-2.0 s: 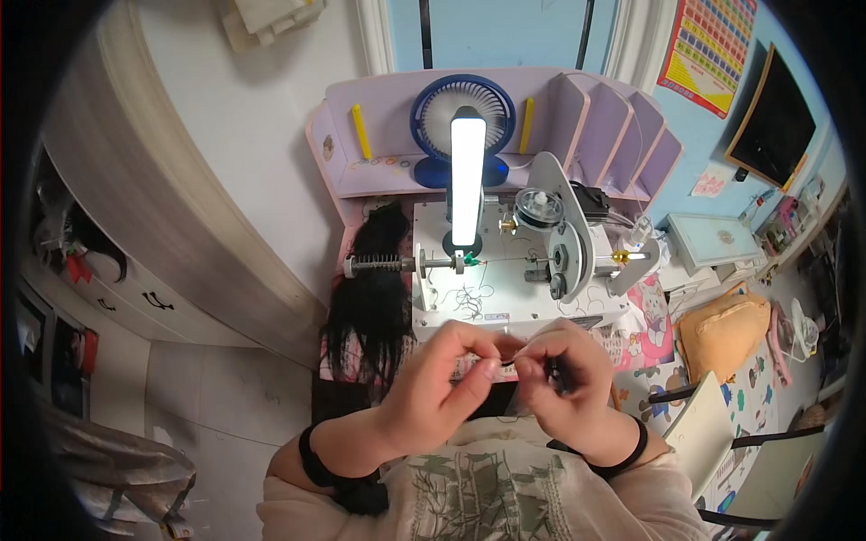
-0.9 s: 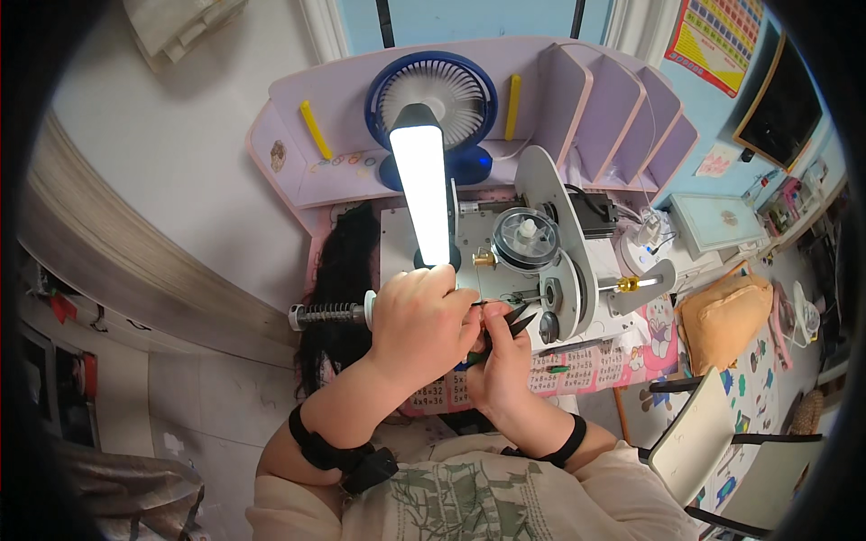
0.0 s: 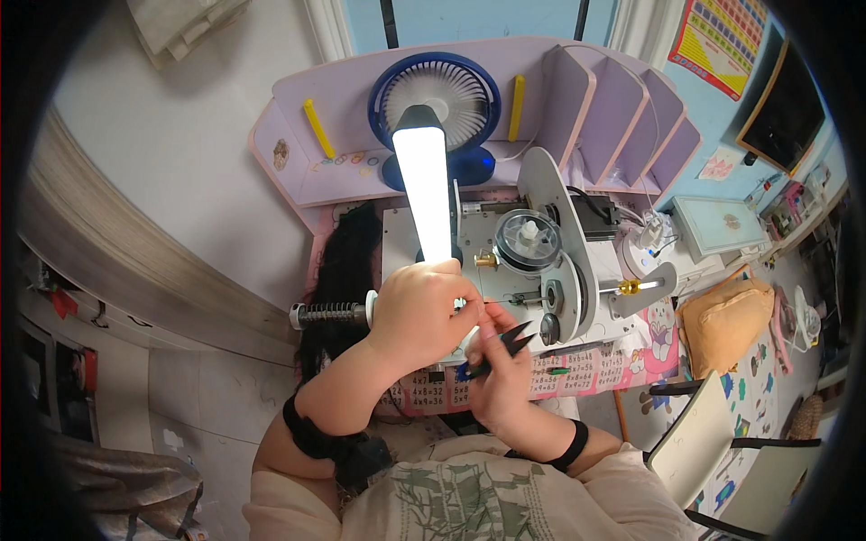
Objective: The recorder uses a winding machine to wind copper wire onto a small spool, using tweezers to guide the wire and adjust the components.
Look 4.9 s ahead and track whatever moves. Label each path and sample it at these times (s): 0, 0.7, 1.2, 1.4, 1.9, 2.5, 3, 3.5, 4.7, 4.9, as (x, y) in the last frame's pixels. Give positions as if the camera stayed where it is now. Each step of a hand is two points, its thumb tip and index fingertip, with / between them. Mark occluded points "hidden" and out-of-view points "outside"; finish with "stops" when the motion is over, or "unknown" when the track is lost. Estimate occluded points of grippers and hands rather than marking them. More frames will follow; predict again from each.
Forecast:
black thread snips: (501, 350) (430, 372) (425, 379) (423, 380) (427, 387) (552, 378) (556, 367) (561, 371) (507, 341) (507, 346)
thin lock of black hair: (476, 304) hidden hidden hidden hidden (467, 340) (483, 360) (484, 358) (484, 302) (483, 304)
left hand: (475, 306)/(470, 305) (472, 308)/(467, 308) (473, 307)/(469, 310) (473, 308)/(468, 308) (471, 306)/(467, 308) (460, 355)/(476, 270) (483, 372)/(483, 276) (490, 365)/(488, 344) (476, 316)/(481, 300) (480, 318)/(480, 304)
right hand: (485, 328)/(486, 306) (400, 372)/(399, 342) (393, 381)/(386, 355) (393, 382)/(384, 359) (396, 393)/(392, 354) (508, 378)/(512, 350) (509, 365)/(511, 356) (514, 366)/(517, 359) (497, 306)/(486, 306) (500, 310)/(488, 306)

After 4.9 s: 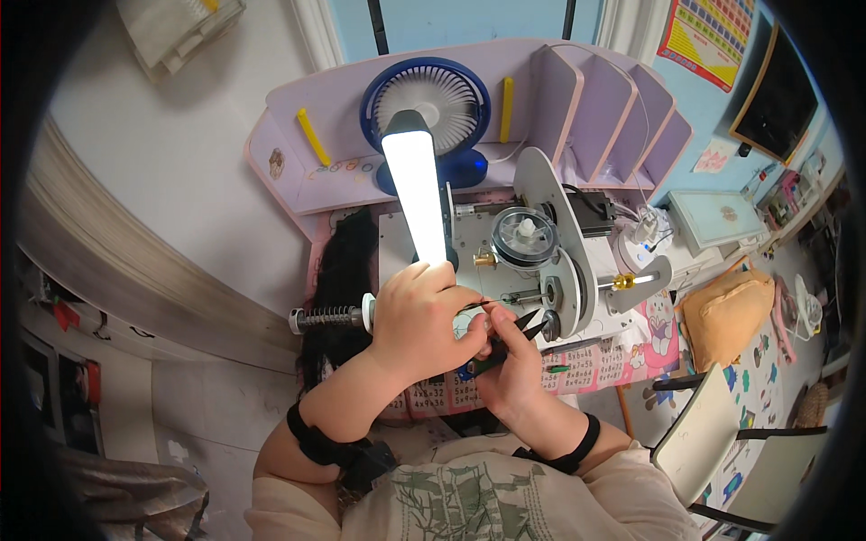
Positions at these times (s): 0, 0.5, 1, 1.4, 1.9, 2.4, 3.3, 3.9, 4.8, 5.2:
black thread snips: (505, 345) (511, 345) (437, 374) (427, 385) (426, 388) (428, 390) (529, 341) (530, 362) (506, 334) (536, 381)
thin lock of black hair: (479, 303) (477, 304) hidden hidden hidden hidden hidden (490, 327) (461, 315) (460, 331)
left hand: (476, 317)/(476, 303) (473, 308)/(470, 304) (474, 305)/(470, 308) (477, 305)/(470, 303) (476, 307)/(471, 305) (473, 306)/(469, 305) (468, 309)/(467, 307) (487, 324)/(494, 315) (483, 356)/(483, 355) (454, 364)/(447, 297)
right hand: (497, 309)/(484, 306) (502, 312)/(488, 306) (407, 378)/(397, 364) (397, 391)/(389, 378) (397, 396)/(386, 379) (397, 404)/(386, 370) (506, 326)/(502, 327) (512, 348)/(502, 346) (480, 319)/(476, 306) (500, 377)/(516, 337)

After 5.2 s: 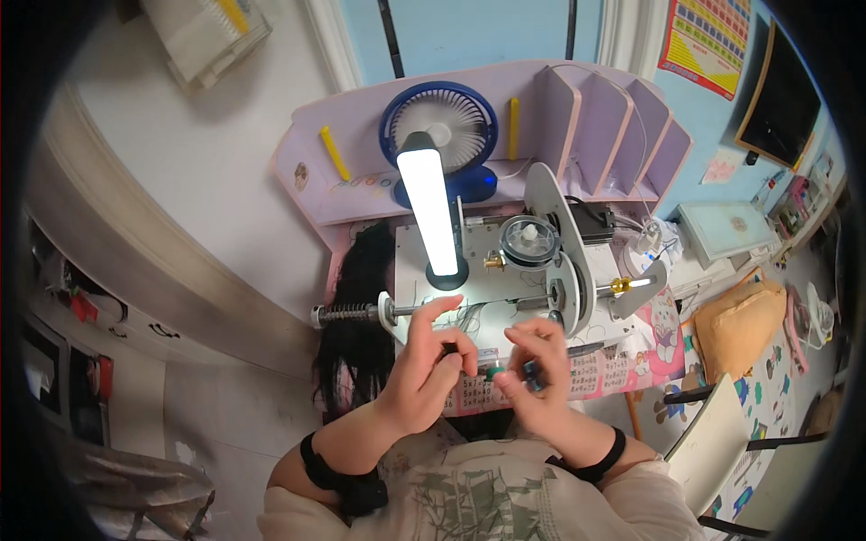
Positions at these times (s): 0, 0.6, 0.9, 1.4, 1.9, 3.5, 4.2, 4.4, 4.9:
black thread snips: (533, 375) (531, 355) (543, 354) (549, 356) (552, 363) (509, 333) (511, 335) (512, 334) (463, 365)
thin lock of black hair: (461, 325) (471, 363) (469, 369) (474, 376) (479, 367) (487, 306) (483, 308) (475, 310) hidden
left hand: (456, 355)/(450, 294) (476, 376)/(470, 295) (443, 358)/(452, 293) (442, 363)/(459, 327) (481, 378)/(477, 312) (477, 315)/(483, 296) (479, 310)/(476, 305) stops
right hand: (500, 371)/(514, 333) (492, 365)/(493, 351) (502, 363)/(504, 350) (506, 363)/(509, 349) (504, 370)/(509, 359) (497, 307)/(494, 310) (499, 312)/(500, 314) (497, 309)/(503, 310) (439, 360)/(441, 333)

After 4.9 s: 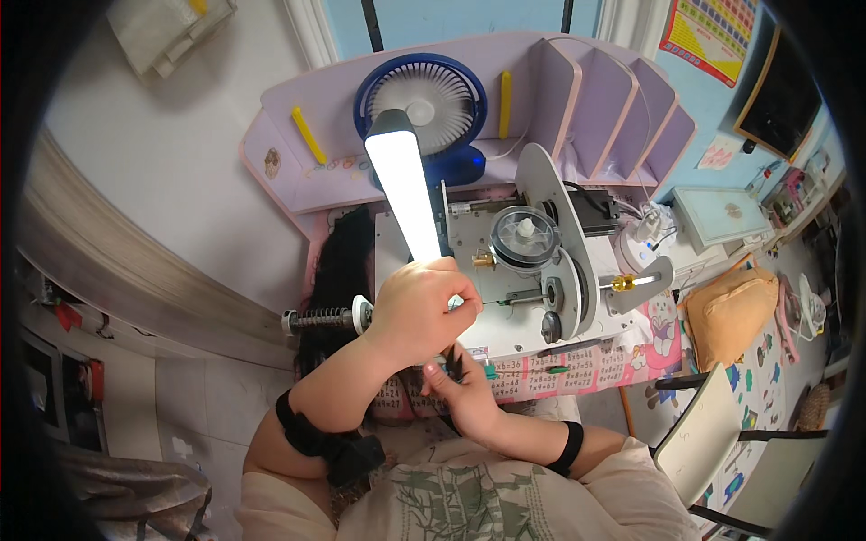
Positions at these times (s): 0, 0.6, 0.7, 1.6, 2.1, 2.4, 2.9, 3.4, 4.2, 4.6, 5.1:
black thread snips: (453, 367) (424, 393) (423, 393) (429, 411) (608, 280) (569, 261) (579, 240) (566, 291) (545, 354) (503, 284) (505, 321)
clear spool of black thread: (524, 237) (524, 237) (524, 237) (524, 237) (524, 237) (526, 235) (535, 238) (541, 235) stops
left hand: (476, 309)/(468, 305) (475, 306)/(468, 305) (475, 306)/(468, 305) (454, 310)/(449, 311) (477, 340)/(471, 281) (487, 300)/(460, 259) (498, 292)/(493, 276) (501, 311)/(499, 302) (489, 335)/(498, 320) (495, 301)/(486, 279) (486, 316)/(480, 315)
right hand: (427, 363)/(429, 332) (396, 401)/(384, 367) (398, 400)/(384, 371) (413, 425)/(401, 385) (595, 287)/(583, 267) (569, 261)/(548, 243) (563, 259)/(556, 213) (514, 285)/(500, 255) (506, 337)/(504, 340) (477, 276)/(476, 279) (479, 306)/(476, 313)

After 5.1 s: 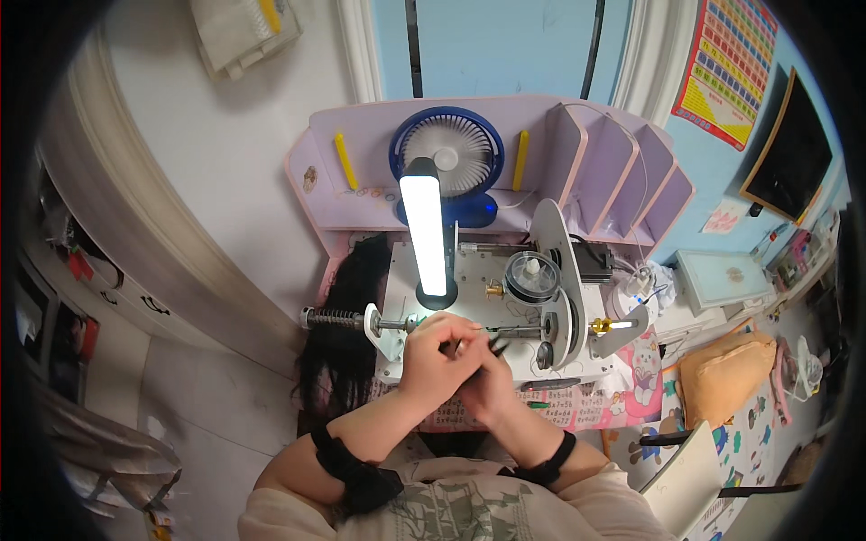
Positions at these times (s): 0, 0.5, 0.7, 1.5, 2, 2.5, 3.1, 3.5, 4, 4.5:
black thread snips: (494, 348) (496, 360) (489, 306) (500, 373) (489, 304) (504, 392) (490, 304) (498, 392) (497, 357) (495, 421)
thin lock of black hair: (451, 346) (453, 345) (453, 333) (453, 347) (453, 328) (453, 349) (455, 329) (450, 351) (449, 340) (449, 338)
left hand: (477, 338)/(472, 337) (475, 337)/(482, 315) (481, 322)/(476, 300) (476, 345)/(483, 326) (481, 323)/(476, 314) (473, 347)/(483, 334) (480, 321)/(475, 315) (457, 362)/(462, 361) (459, 351)/(464, 340) (454, 345)/(461, 338)
right hand: (473, 330)/(469, 337) (471, 354)/(474, 349) (466, 301)/(466, 295) (471, 368)/(474, 370) (470, 300)/(466, 303) (469, 382)/(476, 378) (474, 299)/(466, 302) (481, 377)/(481, 382) (479, 334)/(481, 337) (474, 401)/(476, 399)

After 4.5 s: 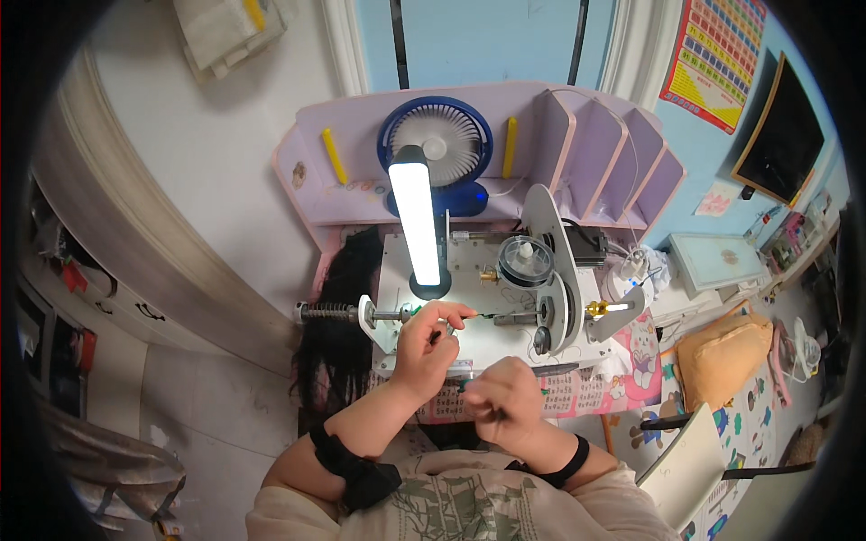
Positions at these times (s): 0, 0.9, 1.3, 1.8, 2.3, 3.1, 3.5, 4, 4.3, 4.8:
black thread snips: (495, 410) (523, 328) (518, 376) (467, 455) (542, 432) (474, 279) (462, 296) (491, 356) (491, 355) (524, 398)
thin lock of black hair: (445, 329) (449, 328) (453, 323) (455, 323) (454, 325) (454, 319) (450, 317) (445, 336) (446, 337) (468, 332)
left hand: (451, 335)/(457, 328) (456, 338)/(464, 325) (459, 336)/(461, 317) (460, 334)/(464, 313) (452, 343)/(479, 336) (477, 307)/(470, 290) (473, 304)/(468, 294) (455, 378)/(453, 374) (449, 373)/(446, 373) (488, 334)/(485, 312)
right hand: (474, 391)/(475, 388) (498, 310)/(495, 307) (502, 354)/(504, 357) (450, 441)/(444, 438) (513, 417)/(508, 416) (461, 269)/(456, 279) (467, 267)/(462, 274) (481, 335)/(471, 334) (487, 347)/(490, 344) (505, 396)/(500, 364)

